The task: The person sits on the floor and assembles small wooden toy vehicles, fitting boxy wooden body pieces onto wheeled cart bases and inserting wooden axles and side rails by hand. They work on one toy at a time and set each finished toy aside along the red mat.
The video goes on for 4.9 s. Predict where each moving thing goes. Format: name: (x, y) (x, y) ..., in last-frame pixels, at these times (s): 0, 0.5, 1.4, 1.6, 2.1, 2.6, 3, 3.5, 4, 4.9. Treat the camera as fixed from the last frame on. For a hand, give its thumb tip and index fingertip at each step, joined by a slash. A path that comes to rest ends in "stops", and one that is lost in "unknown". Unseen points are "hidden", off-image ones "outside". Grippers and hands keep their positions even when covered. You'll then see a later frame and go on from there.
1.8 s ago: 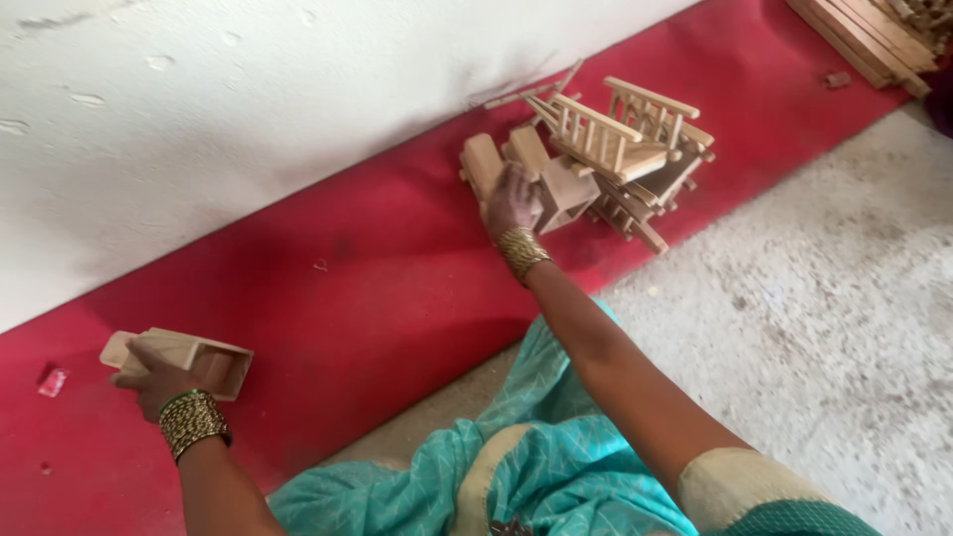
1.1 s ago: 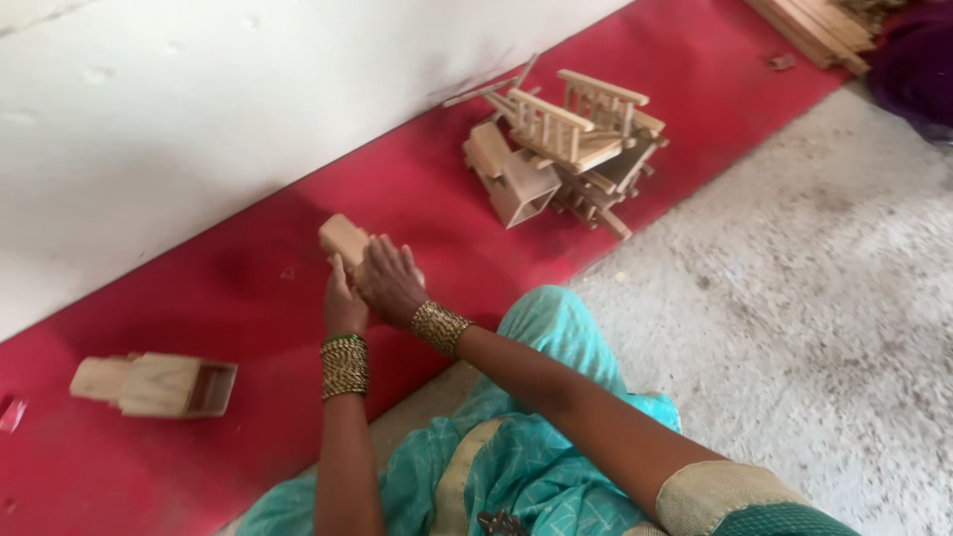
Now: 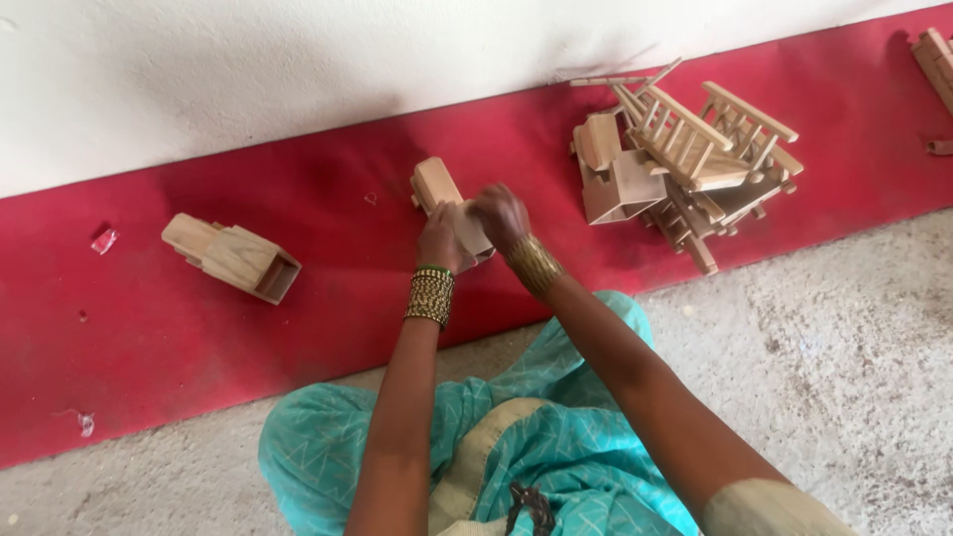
pale wooden toy train engine: (450, 211) (450, 204) (430, 224) (430, 226) (430, 226) (433, 223) (431, 229) (437, 228) (449, 218) (413, 189)
small piece of brown sandpaper: (472, 208) (518, 208) (449, 237) (465, 240) (474, 232) (470, 227) (468, 217) (465, 205) (462, 193) (465, 177)
left hand: (478, 259)/(449, 199) (487, 246)/(464, 198) (428, 264)/(405, 229) (435, 287)/(403, 239) (432, 295)/(401, 239) (437, 283)/(407, 233) (432, 285)/(413, 238) (442, 285)/(420, 236) (469, 262)/(438, 216) (375, 173)/(365, 153)
right hand: (471, 208)/(469, 209) (510, 205)/(509, 199) (448, 234)/(445, 232) (456, 235)/(456, 232) (463, 222)/(463, 225) (462, 216)/(462, 216) (406, 172)/(405, 172) (418, 206)/(412, 197) (457, 195)/(450, 197) (454, 171)/(449, 165)

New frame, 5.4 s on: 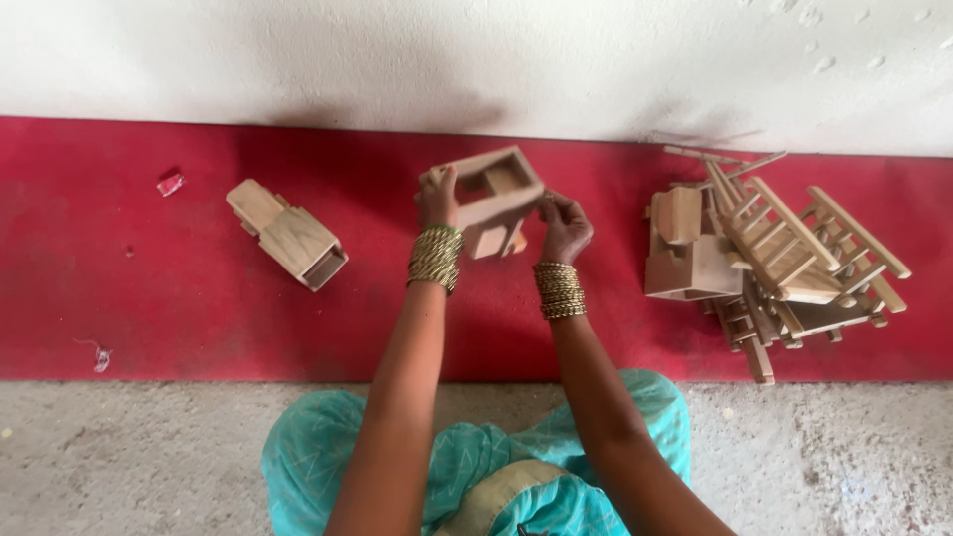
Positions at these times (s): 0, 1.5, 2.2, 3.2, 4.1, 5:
pale wooden toy train engine: (485, 201) (497, 193) (497, 191) (523, 219) (528, 225) (496, 217)
small piece of brown sandpaper: (545, 199) hidden hidden hidden hidden (552, 226)
left hand: (453, 161)/(435, 167) (475, 167)/(444, 169) (472, 167)/(447, 170) (517, 200)/(500, 179) (528, 212)/(500, 188) (467, 200)/(467, 176)
right hand: (547, 189)/(547, 184) (557, 167)/(550, 167) (529, 197)/(509, 198) (538, 178)/(534, 186) (559, 172)/(549, 176) (551, 217)/(550, 213)

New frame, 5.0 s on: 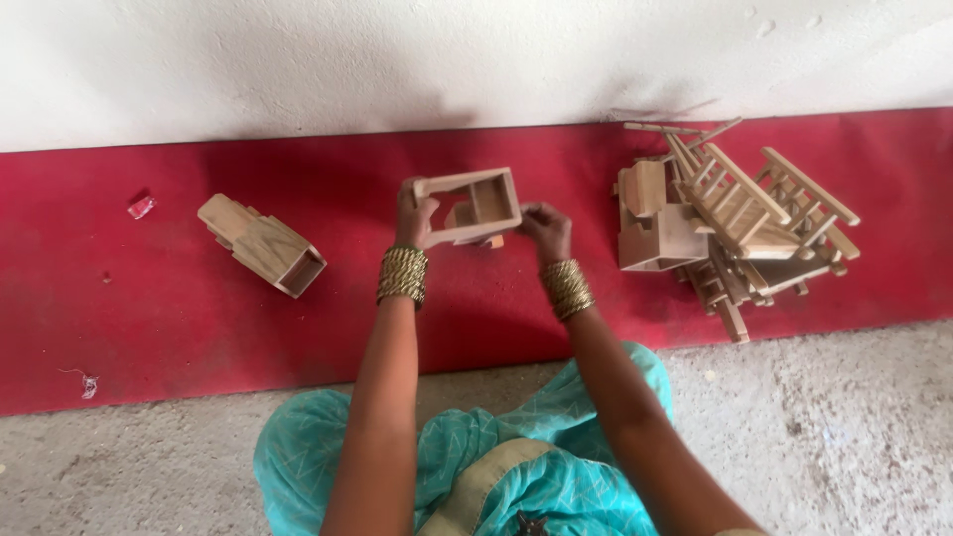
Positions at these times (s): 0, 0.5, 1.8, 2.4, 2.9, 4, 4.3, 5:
pale wooden toy train engine: (468, 208) (422, 225) (448, 191) (458, 254) (459, 257) (462, 265) (465, 260) (449, 261)
small piece of brown sandpaper: (523, 211) (471, 224) (534, 233) (531, 226) hidden hidden hidden (476, 204)
left hand: (437, 194)/(434, 171) (380, 218)/(378, 201) (431, 195)/(432, 179) (472, 295)/(455, 208) (443, 240)/(414, 223) (446, 244)/(417, 224) (449, 245)/(419, 226) (405, 236)/(410, 271)
right hand: (521, 203)/(519, 199) (472, 217)/(469, 215) (535, 224)/(534, 221) (533, 220)/(527, 214) (459, 186)/(463, 194) (454, 197)/(451, 207) (479, 200)/(475, 221) (480, 190)/(476, 188)

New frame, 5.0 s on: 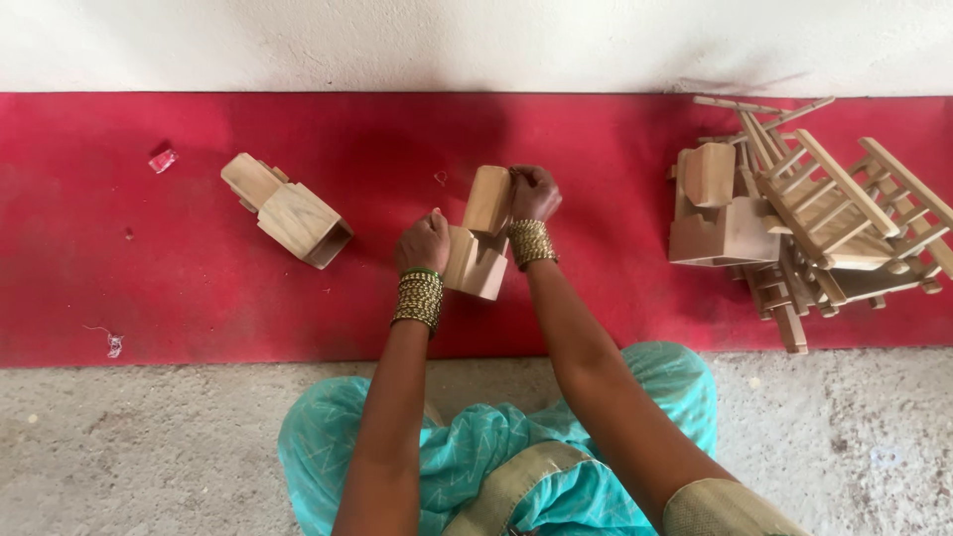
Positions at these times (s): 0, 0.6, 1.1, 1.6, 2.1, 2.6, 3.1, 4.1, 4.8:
small piece of brown sandpaper: (515, 174) hidden hidden (512, 235) (573, 237) (548, 231) (493, 216) (551, 229) (563, 231)
left hand: (436, 204)/(439, 241) (452, 205)/(456, 238) (456, 209)/(459, 242) (468, 204)/(467, 230) (499, 215)/(472, 206) (466, 194)/(446, 169) (467, 211)/(453, 183) (470, 205)/(457, 177) (475, 196)/(459, 170)
right hand: (521, 158)/(516, 156) (530, 175)/(523, 171) (530, 196)/(527, 189) (519, 225)/(507, 222) (569, 229)/(575, 226) (544, 222)/(548, 226) (491, 209)/(500, 207) (544, 227)/(553, 229) (550, 224)/(560, 227)

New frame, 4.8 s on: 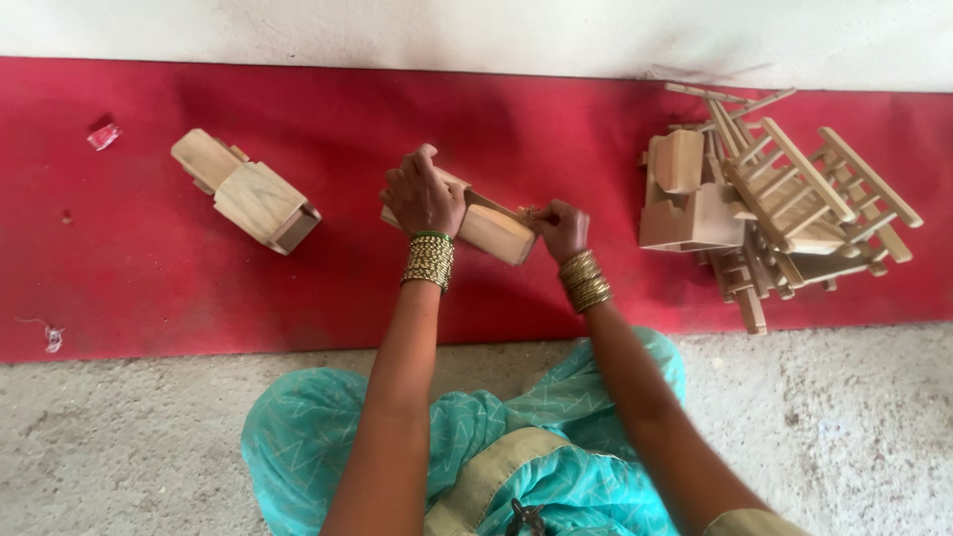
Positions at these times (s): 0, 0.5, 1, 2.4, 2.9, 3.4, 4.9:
wooden toy train engine with dark-grained roof: (249, 192) (249, 192) (249, 192) (249, 192) (249, 192) (249, 192) (240, 159)
pale wooden toy train engine: (469, 214) (474, 213) (472, 211) (347, 153) (9, 195) (181, 237) (150, 192)
small piece of brown sandpaper: (535, 216) (538, 243) (539, 235) (631, 218) (625, 211) (634, 218) hidden
left hand: (446, 179)/(429, 151) (450, 157)/(439, 132) (452, 152)/(439, 127) (329, 124)/(289, 97) (85, 184)/(36, 194) (210, 219)/(184, 237) (159, 165)/(186, 183)
right hand: (522, 208)/(532, 212) (538, 232)/(543, 237) (539, 226)/(538, 227) (624, 218)/(632, 210) (619, 214)/(625, 206) (628, 218)/(635, 210) (244, 174)/(241, 161)

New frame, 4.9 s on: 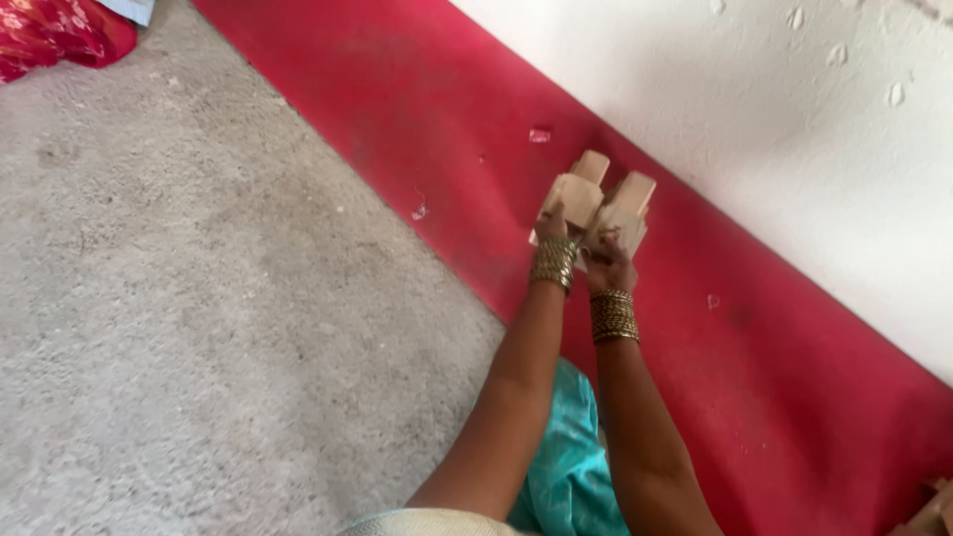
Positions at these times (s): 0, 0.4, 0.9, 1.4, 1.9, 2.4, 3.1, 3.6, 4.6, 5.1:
pale wooden toy train engine: (573, 198) (566, 210) (581, 217) stops
wooden toy bullock cart with side rails: outside outside outside outside outside (950, 488) (900, 452) (887, 441) (908, 427) (934, 435)
left hand: (567, 181)/(556, 198) (586, 218)/(565, 229) (651, 304)/(637, 295) (640, 328)/(639, 316) (737, 410)/(738, 394) (767, 408)/(783, 380) (757, 358)/(763, 354) (750, 352)/(757, 351) (762, 345)/(773, 337) (786, 352)/(782, 353)
right hand: (610, 226)/(611, 216) (707, 304)/(703, 287) outside outside outside (799, 493)/(838, 494) (806, 465)/(808, 453) (782, 434)/(798, 425) (809, 410)/(812, 398) (848, 393)/(868, 395)

